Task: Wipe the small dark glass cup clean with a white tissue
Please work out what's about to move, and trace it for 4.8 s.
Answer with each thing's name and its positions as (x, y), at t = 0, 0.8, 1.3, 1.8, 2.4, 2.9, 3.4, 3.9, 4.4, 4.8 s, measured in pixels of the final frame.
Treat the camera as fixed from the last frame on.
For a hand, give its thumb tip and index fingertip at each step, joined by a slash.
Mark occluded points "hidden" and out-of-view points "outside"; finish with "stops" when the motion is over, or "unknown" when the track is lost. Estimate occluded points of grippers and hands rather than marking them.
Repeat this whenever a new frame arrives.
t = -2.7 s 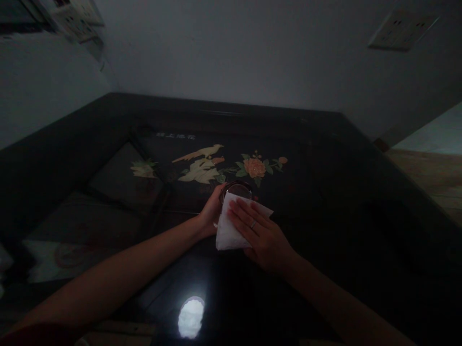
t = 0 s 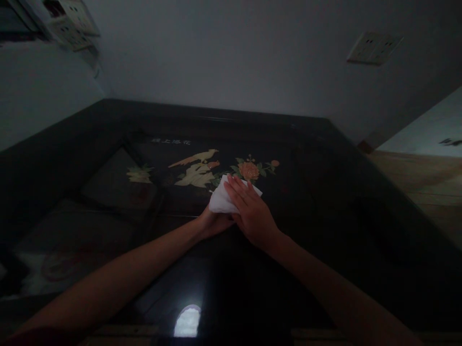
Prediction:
small dark glass cup: hidden (235, 212) (230, 199) (237, 194) (245, 198) (247, 208) (267, 182) (295, 171) (298, 178) (297, 180)
white tissue: (230, 196) (238, 196) (255, 218) (275, 201) (277, 206) (290, 203) (307, 211) (306, 214) (308, 220) (306, 221)
left hand: (231, 192)/(240, 187) (235, 192)/(243, 195) (226, 187)/(240, 188) (224, 179)/(246, 186) (237, 194)/(246, 190) (255, 214)/(255, 189) (283, 191)/(274, 172) (312, 180)/(298, 155) (309, 191)/(304, 159) (306, 192)/(303, 161)
right hand: (235, 209)/(224, 184) (245, 207)/(232, 182) (259, 232)/(248, 206) (282, 197)/(276, 206) (285, 196)/(280, 192) (296, 198)/(295, 183) (321, 210)/(314, 186) (319, 208)/(311, 191) (314, 206)/(310, 201) (311, 204)/(308, 202)

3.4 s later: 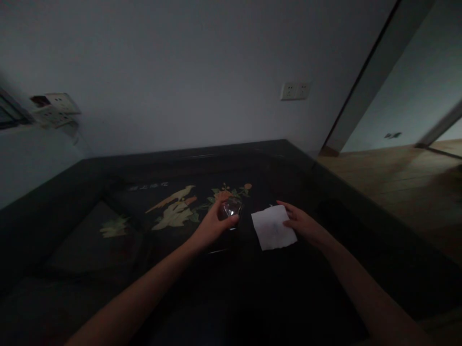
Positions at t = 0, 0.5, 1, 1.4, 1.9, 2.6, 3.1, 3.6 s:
small dark glass cup: (230, 210) (257, 192) (262, 198) stops
white tissue: (274, 228) (273, 231) (275, 237) (275, 238) (273, 235) (279, 235) (275, 232) (275, 233)
left hand: (238, 217)/(232, 200) (269, 199)/(255, 179) (271, 209)/(260, 182) (270, 210)/(261, 183) (269, 211)/(261, 185) (270, 231)/(275, 219) (274, 252)/(273, 226) (274, 252)/(275, 229)
right hand: (282, 225)/(276, 202) (281, 222)/(273, 207) (277, 221)/(274, 218) (275, 220)/(274, 219) (275, 219)/(274, 217) (277, 217)/(273, 209) (282, 215)/(280, 211) (282, 215)/(284, 206)

